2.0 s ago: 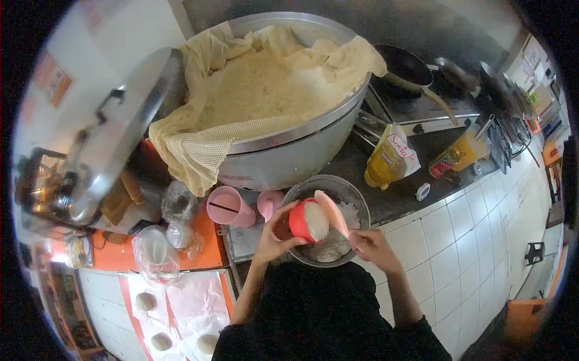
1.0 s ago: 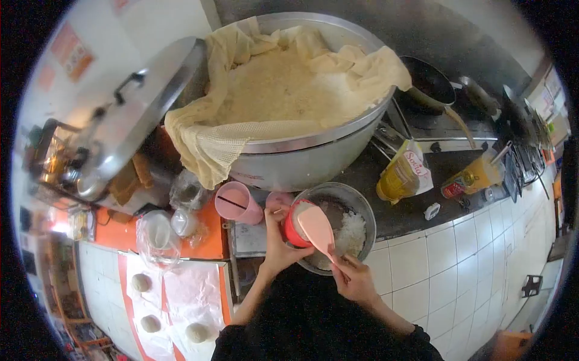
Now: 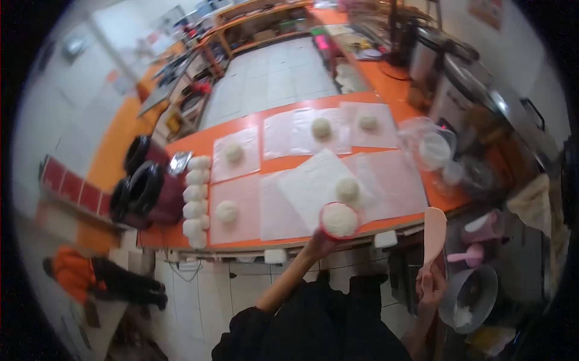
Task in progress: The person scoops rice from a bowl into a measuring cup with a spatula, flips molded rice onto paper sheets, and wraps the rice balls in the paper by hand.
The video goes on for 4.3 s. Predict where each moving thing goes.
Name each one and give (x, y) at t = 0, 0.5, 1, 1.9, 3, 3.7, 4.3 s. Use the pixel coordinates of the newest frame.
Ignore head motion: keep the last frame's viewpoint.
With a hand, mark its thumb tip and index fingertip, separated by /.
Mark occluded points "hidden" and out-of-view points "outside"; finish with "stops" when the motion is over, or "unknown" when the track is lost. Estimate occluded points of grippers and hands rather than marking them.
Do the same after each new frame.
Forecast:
red measuring cup: (339, 220) (264, 192) (289, 196) (461, 238) (493, 269) (495, 267) (496, 261)
pink rice spatula: (433, 238) (384, 234) (377, 233) (478, 324) (483, 296) (463, 301) (471, 302)
molded rice ball: (339, 220) hidden hidden (371, 202) hidden hidden hidden
left hand: (325, 221)/(341, 211) (262, 191)/(260, 183) (296, 205)/(286, 185) (461, 242)/(464, 226) (491, 276)/(495, 258) (494, 273)/(496, 255) (496, 267)/(495, 252)
right hand: (425, 274)/(418, 271) (383, 264)/(382, 253) (376, 259)/(378, 248) (481, 329)/(474, 337) (477, 302)/(473, 306) (469, 312)/(466, 311) (476, 303)/(472, 304)

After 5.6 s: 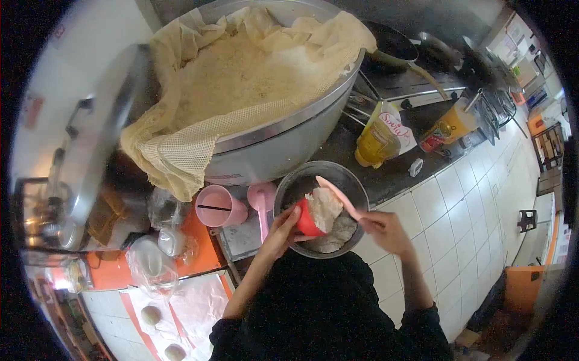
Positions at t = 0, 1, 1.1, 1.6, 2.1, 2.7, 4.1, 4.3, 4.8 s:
red measuring cup: (309, 218) (313, 219) (314, 217) (304, 211) (304, 211) (281, 236) (198, 292) (195, 293) (192, 258)
pink rice spatula: (339, 198) (345, 217) (349, 207) (331, 215) (336, 214) (333, 208) (333, 219) stops
molded rice ball: (325, 208) (328, 219) (327, 216) (317, 213) (316, 208) (279, 248) hidden hidden (197, 310)
left hand: (296, 207)/(306, 204) (305, 215)/(308, 205) (305, 217)/(308, 205) (310, 234)/(292, 195) (325, 235)/(295, 193) (302, 268)/(253, 244) (242, 329)/(229, 326) stops
right hand: (364, 223)/(360, 214) (369, 242)/(362, 227) (372, 237)/(366, 222) (349, 244)/(343, 232) (354, 249)/(348, 234) (354, 228)/(349, 216) (207, 318)/(182, 305) (205, 320)/(180, 305) (195, 315)/(178, 290)

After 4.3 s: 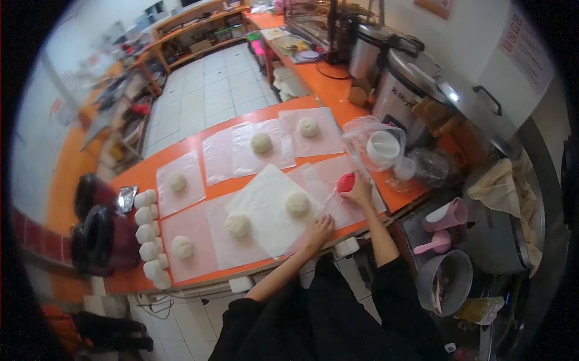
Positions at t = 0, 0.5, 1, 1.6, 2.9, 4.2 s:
red measuring cup: (346, 183) (407, 190) (445, 293) (449, 286) stops
left hand: (328, 229)/(331, 218) (328, 229)/(329, 218) (329, 227)/(332, 221) (323, 216)/(325, 214) (325, 175)/(323, 174) (335, 192)/(338, 189)
right hand: (341, 195)/(356, 171) (396, 197)/(417, 185) (448, 257)/(458, 251) (381, 223)/(380, 219) (357, 156)/(353, 145) (364, 202)/(366, 198)

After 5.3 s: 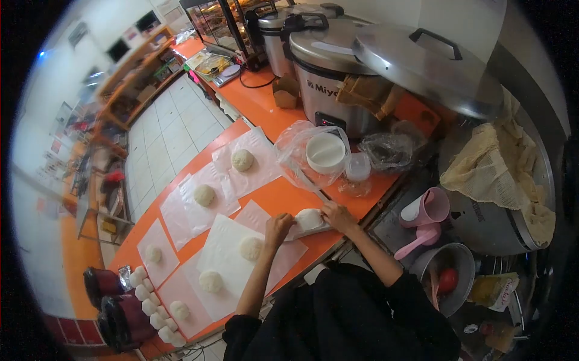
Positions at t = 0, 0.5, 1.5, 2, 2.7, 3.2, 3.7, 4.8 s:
molded rice ball: (308, 219) (309, 225) (308, 222) (320, 226) (315, 245) (205, 287) (167, 340) (139, 260)
white paper sheet: (308, 223) (309, 226) (308, 222) (321, 226) (316, 245) (205, 287) (167, 340) (139, 260)
left hand: (291, 223)/(291, 219) (299, 241)/(296, 228) (297, 223)/(296, 214) (307, 230)/(304, 216) (284, 227)/(304, 225) (198, 296)/(202, 278) (164, 346)/(169, 338) (166, 328)/(156, 338)
right hand: (323, 217)/(323, 210) (328, 236)/(327, 228) (319, 215)/(318, 206) (335, 218)/(330, 215) (332, 250)/(332, 246) (217, 284)/(207, 278) (162, 347)/(161, 336) (136, 261)/(135, 253)

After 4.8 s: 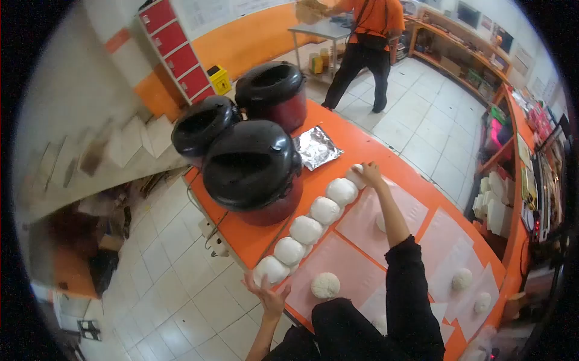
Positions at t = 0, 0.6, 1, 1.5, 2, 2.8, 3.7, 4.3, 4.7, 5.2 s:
rice ball with paper sheet: (326, 286) (326, 286) (328, 286) (316, 309) (326, 303) (324, 300) (319, 306) (320, 304) (317, 302) (309, 311)
left hand: (292, 285)/(266, 275) (293, 315)/(298, 310) (292, 313)/(300, 309) (274, 314)/(276, 313) (304, 292)/(301, 288) (298, 319)/(315, 318) (303, 302)/(307, 300) (311, 304)/(319, 298) (306, 296)/(307, 291) (286, 314)/(293, 308)
right hand: (353, 169)/(362, 163) (310, 332)/(312, 329) (309, 330)/(317, 323) (315, 347)/(316, 346) (346, 332)/(340, 333) (345, 305)/(359, 300) (313, 324)/(313, 319) (326, 315)/(331, 307) (324, 320)/(328, 316) (308, 333)/(313, 330)

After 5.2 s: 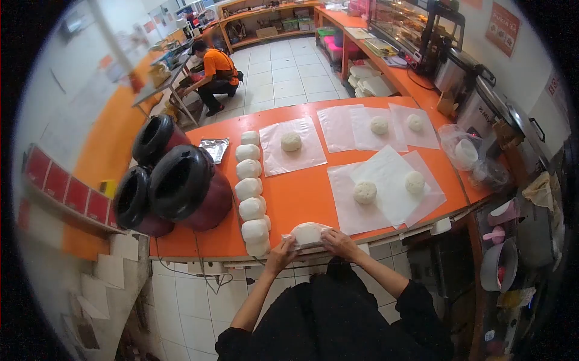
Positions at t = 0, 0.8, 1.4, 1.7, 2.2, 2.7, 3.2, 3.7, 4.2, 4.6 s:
rice ball with paper sheet: (308, 235) (306, 237) (318, 209) (327, 192) (280, 183) (262, 158) (244, 135) stops
left hand: (296, 249)/(293, 239) (298, 242)/(297, 233) (317, 204)/(313, 198) (305, 196)/(315, 193) (271, 178)/(274, 182) (249, 154)/(248, 157) (246, 171)/(233, 168) (252, 175)/(237, 167) (294, 203)/(295, 194) (286, 175)/(287, 170)
right hand: (325, 244)/(324, 238) (316, 229)/(313, 224) (331, 193)/(330, 192) (339, 176)/(336, 175) (291, 179)/(290, 168) (256, 154)/(261, 155) (235, 133)/(243, 129) (242, 130)/(245, 129) (307, 167)/(308, 164) (314, 171)/(313, 165)

